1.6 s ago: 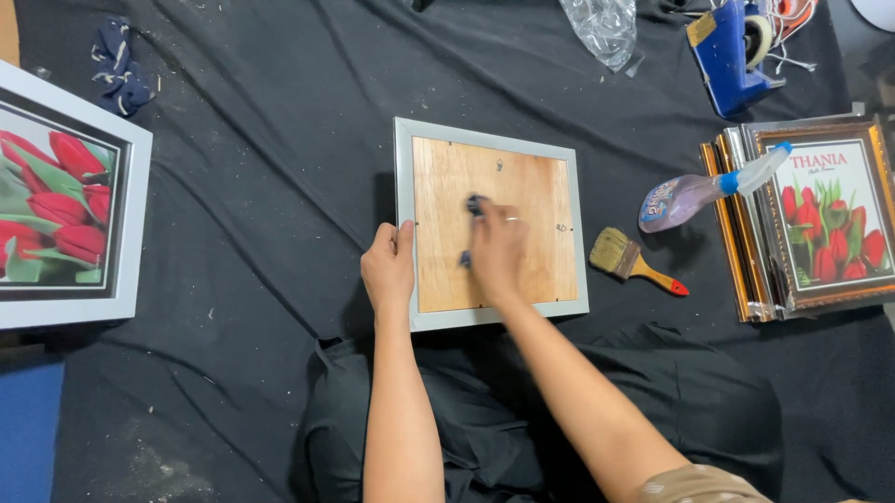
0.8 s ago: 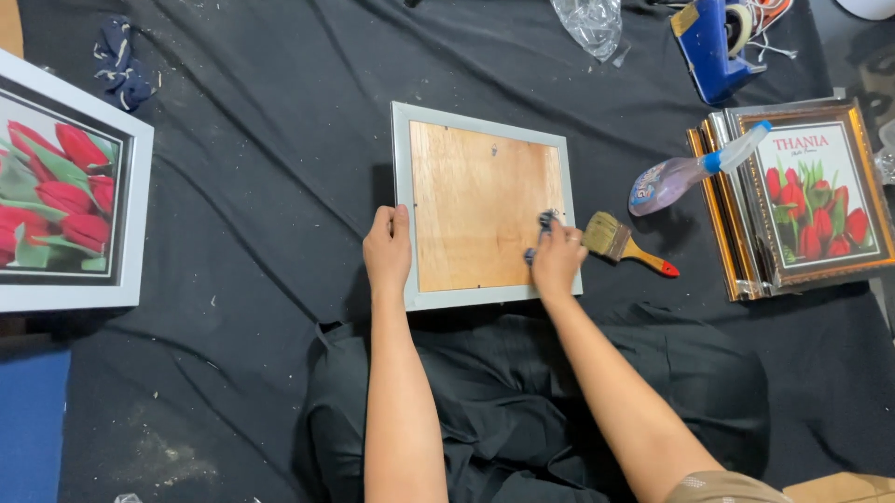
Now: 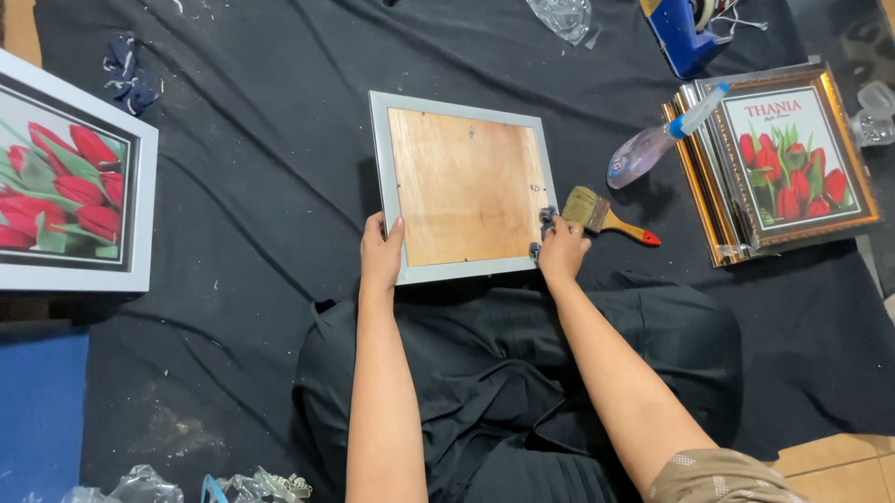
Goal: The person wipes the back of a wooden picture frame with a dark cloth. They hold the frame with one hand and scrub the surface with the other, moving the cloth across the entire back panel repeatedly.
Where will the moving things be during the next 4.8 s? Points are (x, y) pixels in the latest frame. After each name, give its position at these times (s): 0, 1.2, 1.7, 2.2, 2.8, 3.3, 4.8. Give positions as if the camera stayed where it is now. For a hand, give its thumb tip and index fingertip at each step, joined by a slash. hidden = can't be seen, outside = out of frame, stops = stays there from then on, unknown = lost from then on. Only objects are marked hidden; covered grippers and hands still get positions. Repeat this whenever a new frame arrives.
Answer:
silver picture frame with wooden back: (466, 189) (471, 198) (471, 196) (472, 197) (469, 197) (468, 188) (457, 170)
dark blue patterned cloth: (544, 226) (457, 255) (422, 259) (468, 252) (556, 249) (476, 249) (429, 110)
left hand: (402, 219)/(391, 213) (379, 222)/(375, 220) (380, 220)/(376, 218) (384, 219)/(378, 218) (382, 221)/(376, 221) (380, 212)/(380, 210) (388, 199)/(379, 221)
right hand: (552, 233)/(553, 223) (449, 267)/(447, 261) (422, 270)/(420, 263) (474, 262)/(469, 256) (564, 254)/(561, 248) (474, 257)/(474, 251) (431, 109)/(428, 101)

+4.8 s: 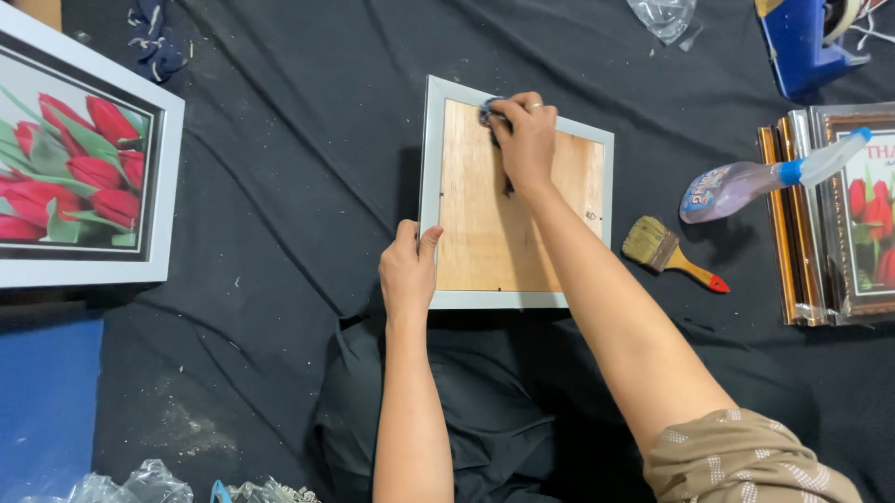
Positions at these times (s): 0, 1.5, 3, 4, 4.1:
dark blue patterned cloth: (492, 116) (591, 248) (593, 208) (471, 167) (453, 156)
right hand: (494, 116)/(492, 105) (591, 251)/(601, 241) (592, 217)/(597, 203) (488, 186)/(475, 162) (466, 173)/(452, 150)

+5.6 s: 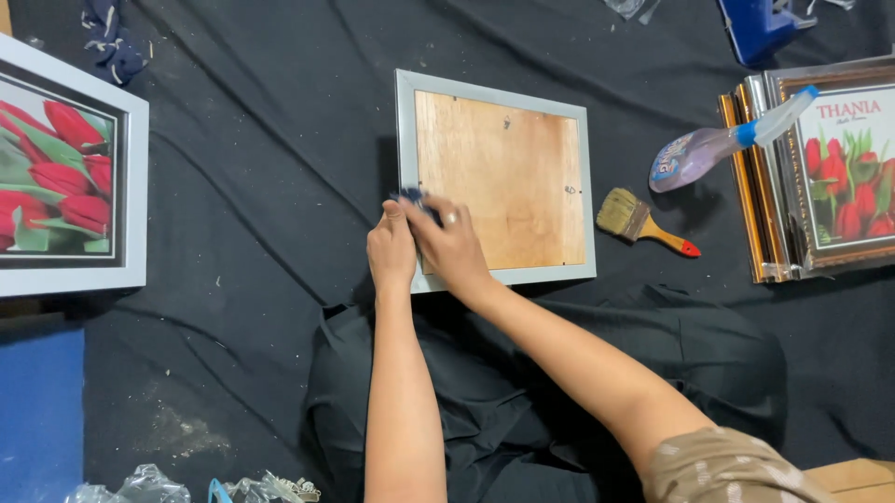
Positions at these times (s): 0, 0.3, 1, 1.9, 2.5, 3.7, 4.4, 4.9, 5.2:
silver picture frame with wooden back: (496, 183) (501, 181) (502, 184) (500, 188) (494, 193) (521, 197) (541, 209) (524, 185) (506, 189)
dark blue patterned cloth: (413, 200) (411, 148) (432, 163) (480, 225) (475, 243) (587, 233) (549, 232) (414, 218) (516, 222)
left hand: (384, 198)/(402, 205) (381, 199)/(404, 201) (384, 208)/(416, 211) (415, 211)/(401, 208) (394, 218)/(386, 212) (609, 265)/(620, 245) (569, 271)/(573, 262) (422, 233)/(414, 234) (550, 253)/(547, 239)
right hand: (416, 226)/(402, 203) (415, 169)/(407, 145) (439, 172)/(433, 151) (482, 248)/(486, 212) (596, 224)/(597, 233) (621, 223)/(610, 240) (654, 232)/(626, 241) (625, 213)/(603, 202) (604, 225)/(588, 210)

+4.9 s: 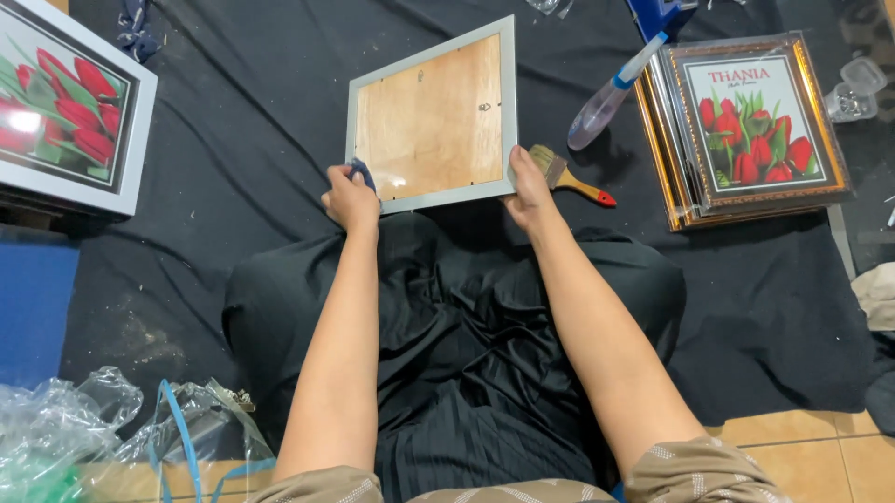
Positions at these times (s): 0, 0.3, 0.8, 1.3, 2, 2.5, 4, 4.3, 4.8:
dark blue patterned cloth: (361, 173) (440, 169) (360, 197) (406, 178) (356, 193) (485, 167) (485, 130) (479, 93) (474, 63)
left hand: (356, 172)/(349, 173) (453, 178)/(450, 166) (372, 196)/(364, 192) (411, 184)/(412, 177) (364, 188)/(357, 187) (488, 170)/(491, 159) (496, 140)/(492, 113) (491, 98)/(492, 84) (486, 64)/(489, 48)
right hand: (514, 143)/(502, 140) (507, 162)/(498, 155) (525, 156)/(516, 153) (507, 158)/(512, 162) (514, 150)/(509, 156) (519, 142)/(519, 150) (519, 141)/(510, 165) (512, 138)/(517, 167) (513, 140)/(506, 168)

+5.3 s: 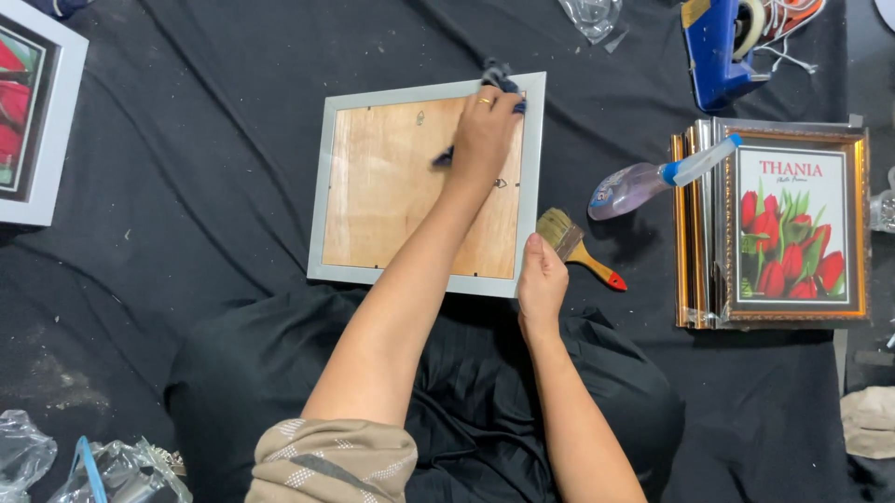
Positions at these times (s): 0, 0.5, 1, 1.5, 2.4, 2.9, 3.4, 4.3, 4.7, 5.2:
dark blue patterned cloth: (496, 89) (475, 94) (410, 97) (370, 101) (319, 171) (370, 247) (371, 220) (396, 185) (470, 241) (505, 228)
left hand: (520, 116)/(518, 99) (489, 122)/(496, 101) (420, 120)/(433, 98) (381, 120)/(393, 105) (332, 188)/(326, 170) (390, 266)/(378, 242) (375, 244)/(386, 231) (420, 198)/(412, 181) (474, 273)/(487, 249) (519, 257)/(530, 228)
right hand: (536, 238)/(527, 267) (535, 237)/(523, 238) (533, 235)/(524, 236) (534, 237)/(523, 238) (534, 234)/(520, 239) (539, 231)/(523, 258) (534, 235)/(523, 235) (540, 237)/(528, 228) (546, 235)/(512, 219) (564, 243)/(522, 225)

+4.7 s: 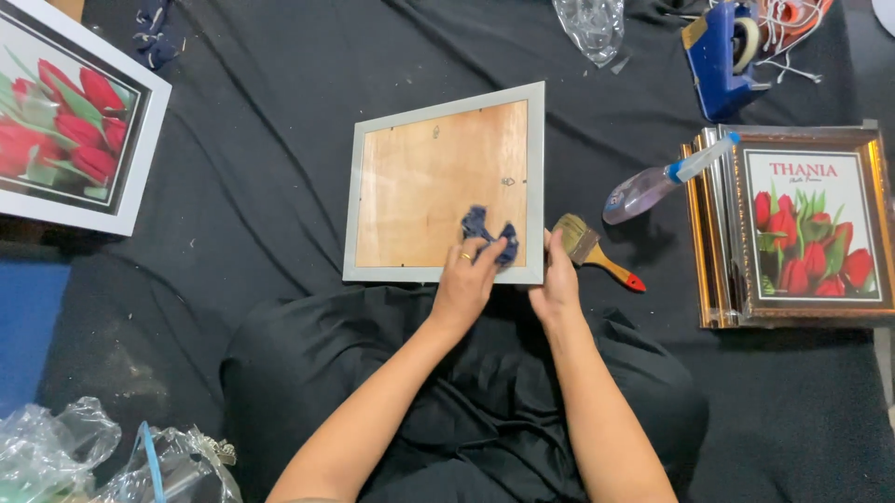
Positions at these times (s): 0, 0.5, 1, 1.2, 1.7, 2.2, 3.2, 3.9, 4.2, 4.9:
dark blue patterned cloth: (488, 235) (519, 221) (523, 232) (512, 165) (519, 186) (509, 189) (520, 86) (519, 156) (503, 237) (521, 152)
left hand: (493, 265)/(503, 241) (533, 247)/(542, 219) (535, 260)/(545, 235) (530, 183)/(531, 158) (536, 210)/(539, 183) (526, 213)/(526, 188) (537, 106)/(539, 84) (531, 182)/(538, 155) (513, 263)/(523, 235) (535, 178)/(541, 149)

